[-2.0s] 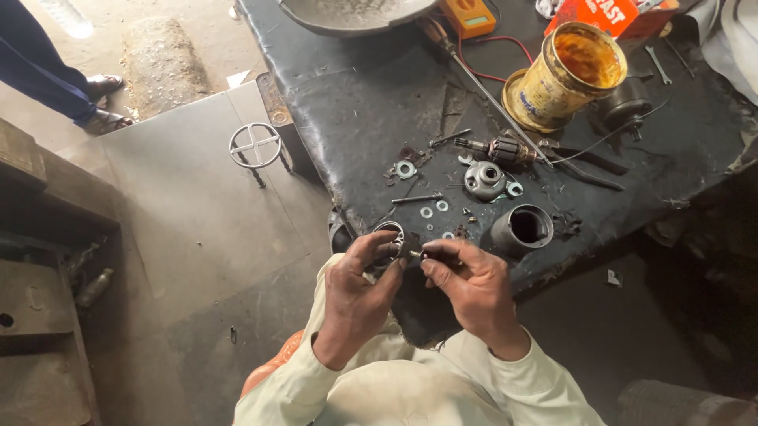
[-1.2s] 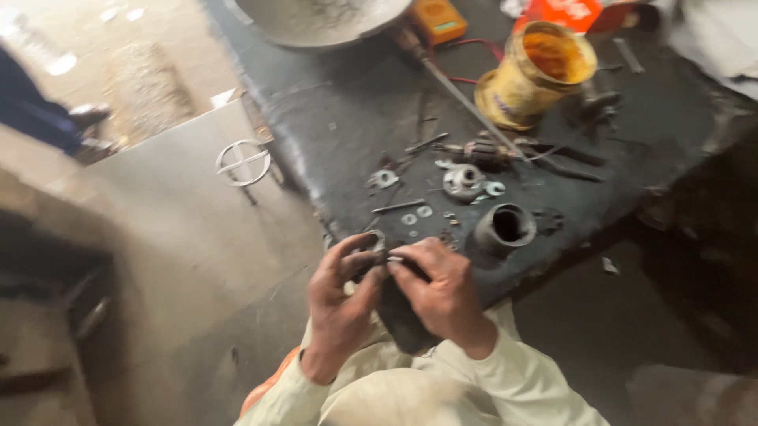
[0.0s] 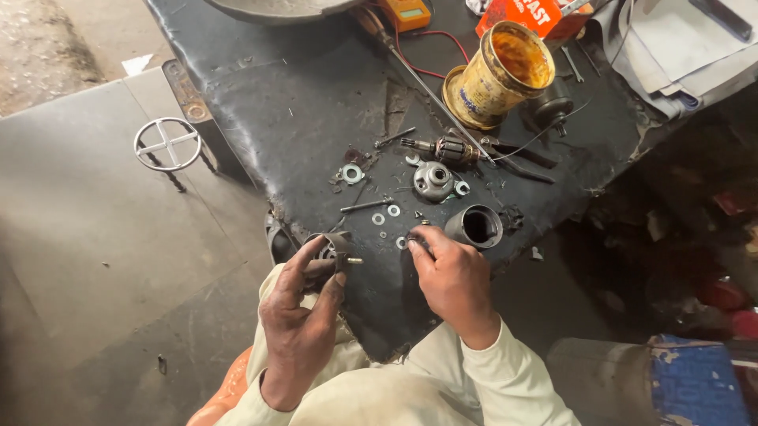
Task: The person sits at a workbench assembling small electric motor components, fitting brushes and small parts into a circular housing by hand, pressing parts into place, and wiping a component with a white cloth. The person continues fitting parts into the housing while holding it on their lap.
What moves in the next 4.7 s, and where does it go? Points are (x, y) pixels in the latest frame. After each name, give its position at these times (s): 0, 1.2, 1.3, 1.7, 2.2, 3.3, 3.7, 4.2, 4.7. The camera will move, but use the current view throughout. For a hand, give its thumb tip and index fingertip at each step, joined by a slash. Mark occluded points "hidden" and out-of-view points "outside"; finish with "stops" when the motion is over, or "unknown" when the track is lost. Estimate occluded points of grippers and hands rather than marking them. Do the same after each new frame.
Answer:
round dark motor end cap with threaded stud: (328, 253) (321, 249) (321, 248) (319, 252) (316, 252) stops
small dark washer: hidden (415, 242) (415, 242) (415, 244) (392, 234) (366, 253) (362, 258) (357, 257) (344, 257)
right hand: (412, 242)/(416, 229) (412, 266)/(412, 252) (409, 267)/(405, 254) (422, 254)/(420, 243) (404, 232)/(401, 221) (377, 254)/(369, 242) (371, 261)/(364, 252) (366, 265)/(361, 251) (355, 264)/(354, 240)

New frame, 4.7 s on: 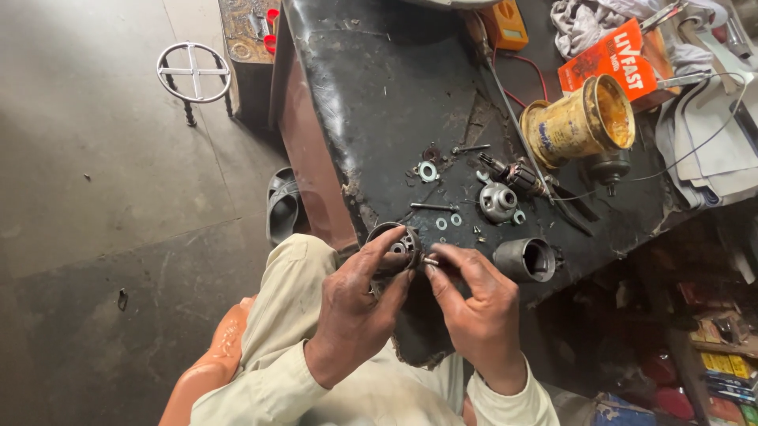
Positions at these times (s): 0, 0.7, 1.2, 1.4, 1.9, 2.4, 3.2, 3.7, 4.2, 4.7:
small brown washer: (478, 279) (478, 279) (483, 288) (493, 283) (489, 272) (495, 272) (480, 270) (469, 273) (441, 257) (442, 257)
right hand: (431, 269)/(438, 247) (516, 288)/(516, 275) (474, 292)/(481, 286) (482, 289)/(487, 277) (482, 281)/(485, 269) (489, 285)/(489, 275) (470, 284)/(476, 270) (467, 282)/(465, 269) (452, 256)/(445, 247) (434, 267)/(441, 249)

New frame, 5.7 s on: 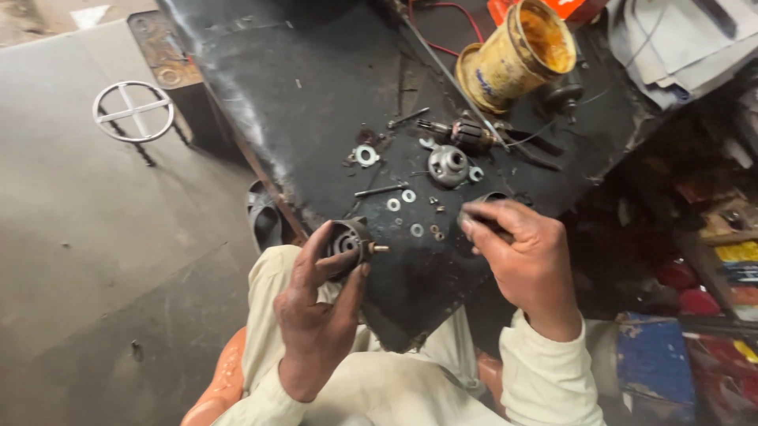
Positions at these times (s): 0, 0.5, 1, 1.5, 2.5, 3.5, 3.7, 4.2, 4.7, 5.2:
round dark motor end cap with threaded stud: (347, 243) (347, 244) (351, 248) (349, 249) (350, 248) (348, 244) (351, 247) (353, 242) (353, 234) (356, 230)
small brass nut: (439, 235) (440, 238) (399, 247) (390, 249) (391, 245) (382, 245) (386, 247) hidden hidden hidden
left hand: (363, 269)/(325, 223) (364, 271)/(328, 224) (370, 271)/(334, 226) (368, 273)/(333, 225) (365, 271)/(332, 226) (368, 269)/(335, 225) (369, 270)/(337, 225) (370, 268)/(338, 220) (369, 257)/(338, 209) (370, 251)/(339, 205)
right hand: (465, 226)/(464, 210) (442, 243)/(447, 232) (406, 258)/(405, 243) (395, 252)/(401, 245) (423, 257)/(392, 241) (387, 246)/(391, 241) (387, 254)/(392, 241) (389, 246)/(393, 239) (382, 224)/(392, 226) (387, 217)/(394, 217)

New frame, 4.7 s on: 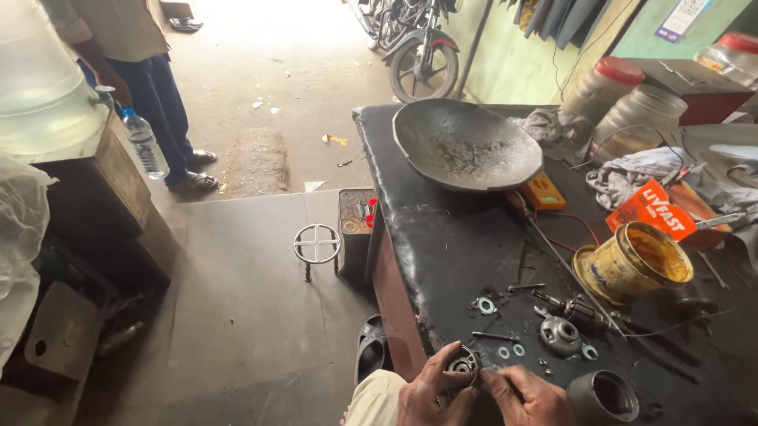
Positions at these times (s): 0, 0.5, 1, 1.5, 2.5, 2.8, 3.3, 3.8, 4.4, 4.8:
hollow grey cylindrical motor body: (603, 398) (603, 398) (603, 398) (603, 398) (603, 398) (603, 398) (603, 398) (603, 398) (656, 393) (593, 397)
left hand: (470, 392)/(454, 342) (471, 389)/(454, 340) (472, 390)/(457, 340) (469, 401)/(454, 350) (465, 396)/(450, 348) (465, 397)/(451, 347) (464, 397)/(449, 348) (465, 392)/(458, 352) (470, 394)/(468, 374) (469, 386)/(465, 369)
right hand: (485, 372)/(493, 379) (490, 371)/(497, 374) (495, 375)/(499, 382) (489, 384)/(493, 384) (480, 379)/(486, 375) (480, 384)/(482, 370) (478, 382)/(487, 382) (538, 400)/(555, 390) (645, 397)/(662, 397) (579, 415)/(591, 405)

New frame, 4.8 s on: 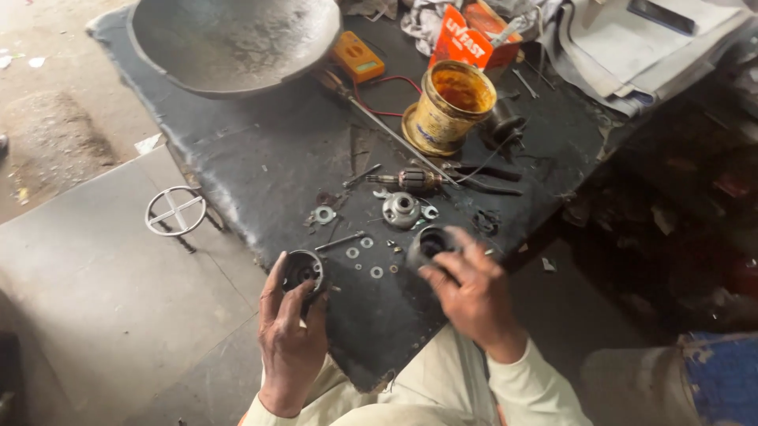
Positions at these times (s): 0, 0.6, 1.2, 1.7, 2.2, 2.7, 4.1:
round dark motor end cap with threaded stud: (302, 273) (311, 264) (311, 261) (293, 267) (310, 282) (312, 291) (303, 303)
hollow grey cylindrical motor body: (432, 248) (419, 257) stops
open-ended spanner with blue grip: (426, 211) (430, 212) (441, 185) (393, 281) (365, 288) (363, 298) (358, 324)
silver domed motor cover: (400, 209) (400, 209) (419, 223) (408, 221) stops
left hand: (321, 297)/(310, 283) (332, 287)/(320, 273) (329, 283)/(319, 270) (314, 288)/(309, 274) (321, 304)/(326, 294) (322, 315)/(322, 299) (324, 326)/(318, 317)
right hand: (424, 271)/(433, 256) (430, 223)/(431, 209) (466, 178)/(468, 178) (415, 286)/(395, 284) (381, 287)/(371, 292) (380, 295)/(364, 279) (369, 320)/(356, 316)

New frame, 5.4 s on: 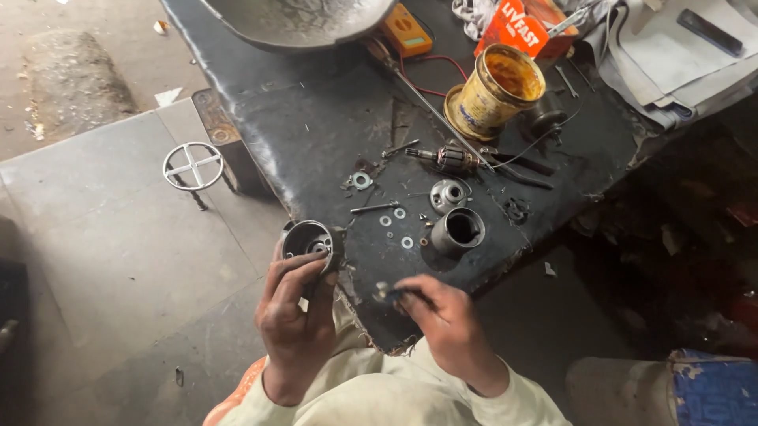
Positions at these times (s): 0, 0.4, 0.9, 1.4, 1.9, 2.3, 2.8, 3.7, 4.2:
round dark motor end cap with threaded stud: (310, 246) (354, 243) (358, 241) (356, 238) (320, 233) (341, 239) (382, 247) (373, 248) (373, 248)
open-ended spanner with blue grip: (399, 296) (578, 157) (557, 154) (547, 160) stops
left hand: (331, 274)/(324, 264) (369, 270)/(368, 256) (370, 260)/(321, 201) (364, 255)/(329, 203) (337, 247)/(289, 199) (350, 254)/(306, 203) (377, 271)/(343, 204) (401, 185)/(401, 166) (341, 179)/(342, 192)
right hand: (407, 296)/(397, 288) (576, 164)/(578, 152) (559, 161)/(567, 148) (570, 181)/(570, 168) (488, 242)/(495, 232) (376, 185)/(374, 174) (333, 181)/(335, 176) (412, 172)/(405, 165) (667, 68)/(649, 71)

